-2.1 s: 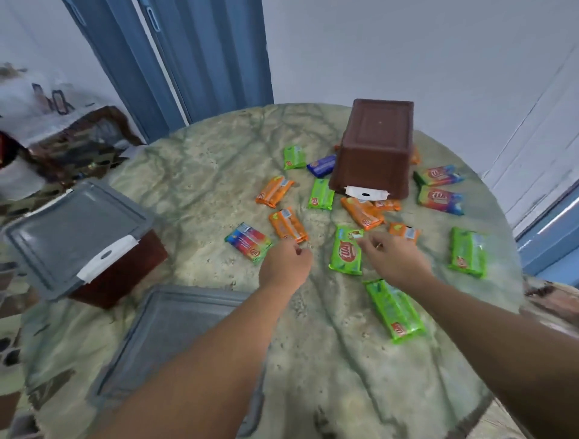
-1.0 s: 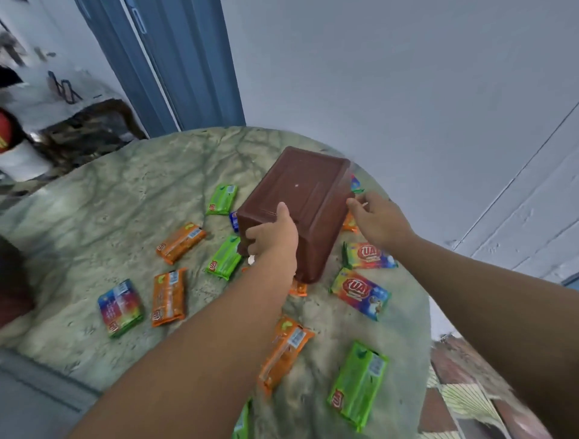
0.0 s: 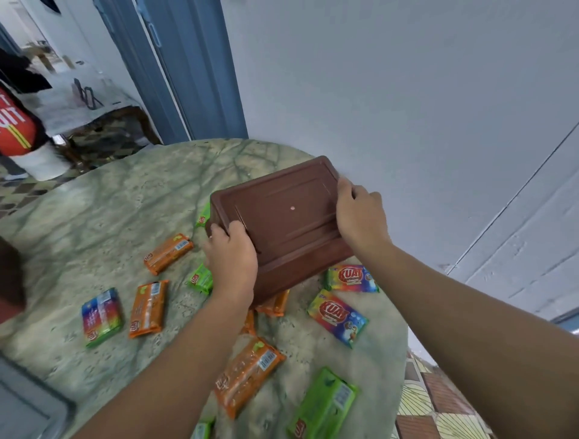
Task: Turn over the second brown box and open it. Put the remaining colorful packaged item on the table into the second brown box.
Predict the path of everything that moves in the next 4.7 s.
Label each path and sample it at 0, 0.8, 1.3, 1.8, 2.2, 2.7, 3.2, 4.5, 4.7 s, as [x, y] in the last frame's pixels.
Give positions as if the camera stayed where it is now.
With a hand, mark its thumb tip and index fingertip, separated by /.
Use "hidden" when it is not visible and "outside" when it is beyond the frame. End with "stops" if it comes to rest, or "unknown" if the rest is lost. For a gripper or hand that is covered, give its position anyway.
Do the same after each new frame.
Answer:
brown plastic box without lid: [282, 226] [58, 377] outside outside outside outside outside outside outside
left hand: [232, 222]/[224, 219] outside outside outside outside outside outside/[28, 423] [121, 381]/[119, 379] [167, 363]/[153, 376]
right hand: [348, 176]/[340, 191] [185, 352]/[165, 339] [117, 391]/[121, 377] outside/[121, 415] outside outside/[155, 410] [226, 422]/[240, 394] [249, 387]/[247, 393] [251, 414]/[265, 425]

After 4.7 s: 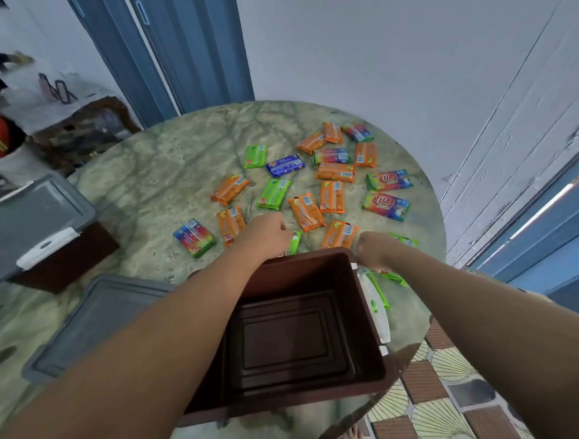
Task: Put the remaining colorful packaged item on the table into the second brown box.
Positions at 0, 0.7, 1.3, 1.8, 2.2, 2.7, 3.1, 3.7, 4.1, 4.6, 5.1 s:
green wrapped soap bar: [291, 244] [291, 238] [271, 219] [223, 244] [240, 320] [259, 315] [260, 314] [259, 305] [257, 306] [265, 327] [261, 315]
green wrapped soap bar: [376, 290] [346, 251] [333, 204] [278, 244] [292, 321] [291, 309] stops
left hand: [286, 230]/[280, 239] [290, 253]/[276, 237] [288, 233]/[247, 206] [249, 257]/[215, 233] [252, 339]/[242, 292] [264, 319]/[260, 296] [257, 325]/[261, 303] [261, 304]/[263, 291] [252, 297]/[265, 284] [274, 338]/[271, 303] [262, 322]/[262, 302]
right hand: [354, 254]/[365, 261] [355, 273]/[347, 236] [317, 215]/[340, 194] [266, 268]/[289, 220] [298, 348]/[284, 300] [305, 326]/[277, 289] [299, 322]/[283, 295] stops

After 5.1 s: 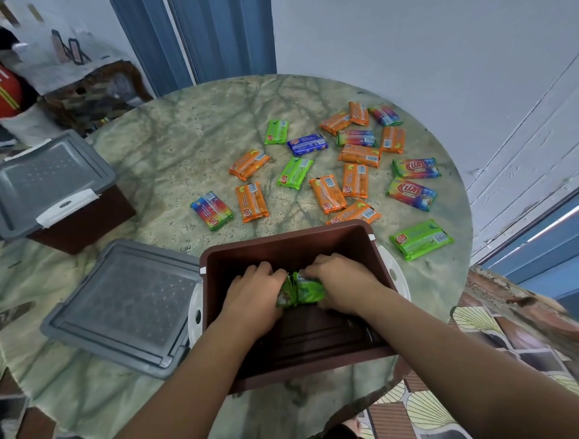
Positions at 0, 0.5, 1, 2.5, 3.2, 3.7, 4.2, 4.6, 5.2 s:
brown plastic box without lid: [297, 306] [297, 306] [297, 306] [297, 306] [297, 306] [297, 306] [308, 310] [305, 281] [296, 278]
green wrapped soap bar: [285, 292] [282, 293] [278, 289] [277, 291] [276, 291] [276, 291] [263, 272] stops
green wrapped soap bar: [309, 289] [309, 287] [309, 285] [322, 296] [313, 283] [306, 285] [306, 260] stops
left hand: [282, 300]/[282, 280] [275, 296]/[283, 279] [277, 293]/[279, 273] [258, 292]/[263, 294] [265, 297]/[264, 294] [269, 296]/[267, 293] [263, 259]/[244, 243] [256, 240]/[243, 230] [251, 202]/[238, 222]
right hand: [317, 300]/[300, 273] [321, 304]/[310, 272] [318, 304]/[307, 274] [323, 289]/[326, 259] [310, 301]/[319, 266] [304, 299]/[300, 268] [309, 255]/[308, 229] [301, 232]/[303, 217] [279, 189]/[302, 210]

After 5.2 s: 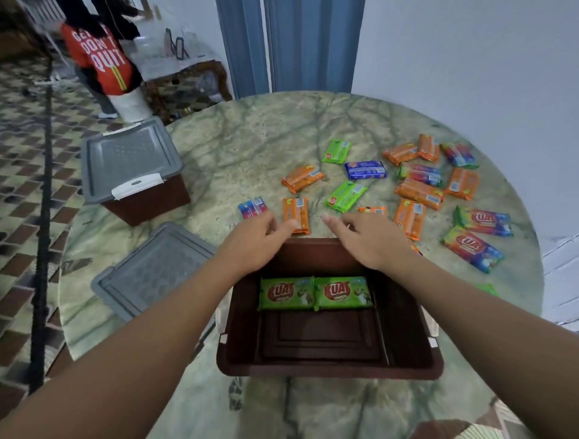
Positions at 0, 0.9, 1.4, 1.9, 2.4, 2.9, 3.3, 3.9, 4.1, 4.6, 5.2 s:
rainbow wrapped soap bar: [253, 209] [266, 222] [266, 193] [292, 252] [305, 314] [307, 315] [307, 312] [304, 327] [306, 331] [303, 325] [305, 325]
orange wrapped soap bar: [296, 215] [291, 212] [296, 189] [330, 244] [334, 308] stops
left hand: [295, 221]/[278, 237] [250, 222]/[266, 206] [270, 210]/[258, 188] [296, 278]/[282, 235] [299, 331]/[300, 289] [301, 330]/[303, 304] [301, 321]/[303, 304] [301, 339]/[307, 302] [301, 344]/[304, 308] [298, 310]/[296, 280] [299, 351]/[299, 301]
right hand: [325, 214]/[344, 240] [279, 223]/[307, 194] [278, 205]/[312, 185] [317, 268]/[335, 232] [346, 329]/[334, 284] [339, 334]/[331, 285] stops

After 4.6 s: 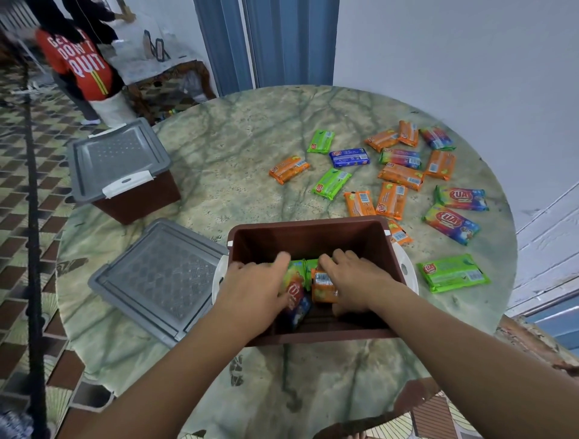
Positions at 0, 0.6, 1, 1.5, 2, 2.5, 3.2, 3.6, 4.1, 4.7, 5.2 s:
rainbow wrapped soap bar: [295, 299] [298, 302] [300, 305] [302, 305] [300, 305] [301, 305] [302, 306] [301, 306] [283, 311] stops
orange wrapped soap bar: [324, 285] [323, 286] [324, 285] [322, 287] [329, 296] [323, 276] [328, 303] [325, 304] [339, 307] stops
green wrapped soap bar: [453, 272] [453, 272] [453, 272] [453, 272] [453, 272] [453, 272] [453, 272] [453, 272] [453, 272] [453, 272] [426, 247]
left hand: [289, 287]/[286, 259] [293, 327]/[291, 281] [294, 321]/[298, 285] [303, 323]/[296, 280] [301, 325]/[298, 279] [300, 326]/[298, 279] [300, 329]/[300, 281] [298, 321]/[298, 285] [304, 251]/[307, 239] [413, 206]/[417, 207] [400, 247]/[393, 226]
right hand: [333, 309]/[322, 265] [333, 307]/[323, 264] [330, 305]/[322, 264] [322, 269]/[316, 265] [325, 276]/[312, 268] [315, 273]/[322, 263] [328, 325]/[320, 288] [326, 325]/[316, 292] [322, 235]/[327, 244] [421, 262]/[415, 234] [427, 267]/[421, 235]

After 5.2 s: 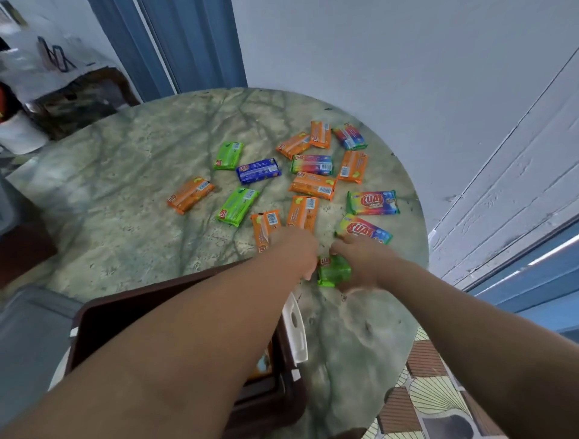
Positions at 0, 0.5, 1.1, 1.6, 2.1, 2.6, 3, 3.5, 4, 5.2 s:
orange wrapped soap bar: [321, 261] [299, 194] [128, 235] [165, 340] [175, 336] [172, 342] [175, 340] [170, 343] [173, 356] [176, 340]
green wrapped soap bar: [335, 271] [322, 231] [178, 247] [210, 334] [208, 335] stops
left hand: [309, 275]/[302, 249] [316, 205]/[280, 185] [152, 249]/[111, 212] [166, 366]/[160, 323] [171, 338]/[182, 323] [168, 351]/[175, 319] [168, 359]/[174, 325] [170, 355]/[174, 335] [162, 349]/[178, 331] [170, 356]/[167, 336]
right hand: [338, 293]/[332, 254] [310, 252]/[328, 219] [163, 273]/[191, 232] [218, 353]/[208, 303] [215, 353]/[206, 302] [213, 355]/[206, 304] [216, 356]/[212, 306] [201, 358]/[217, 325] [191, 312]/[198, 305] [201, 356]/[204, 315]

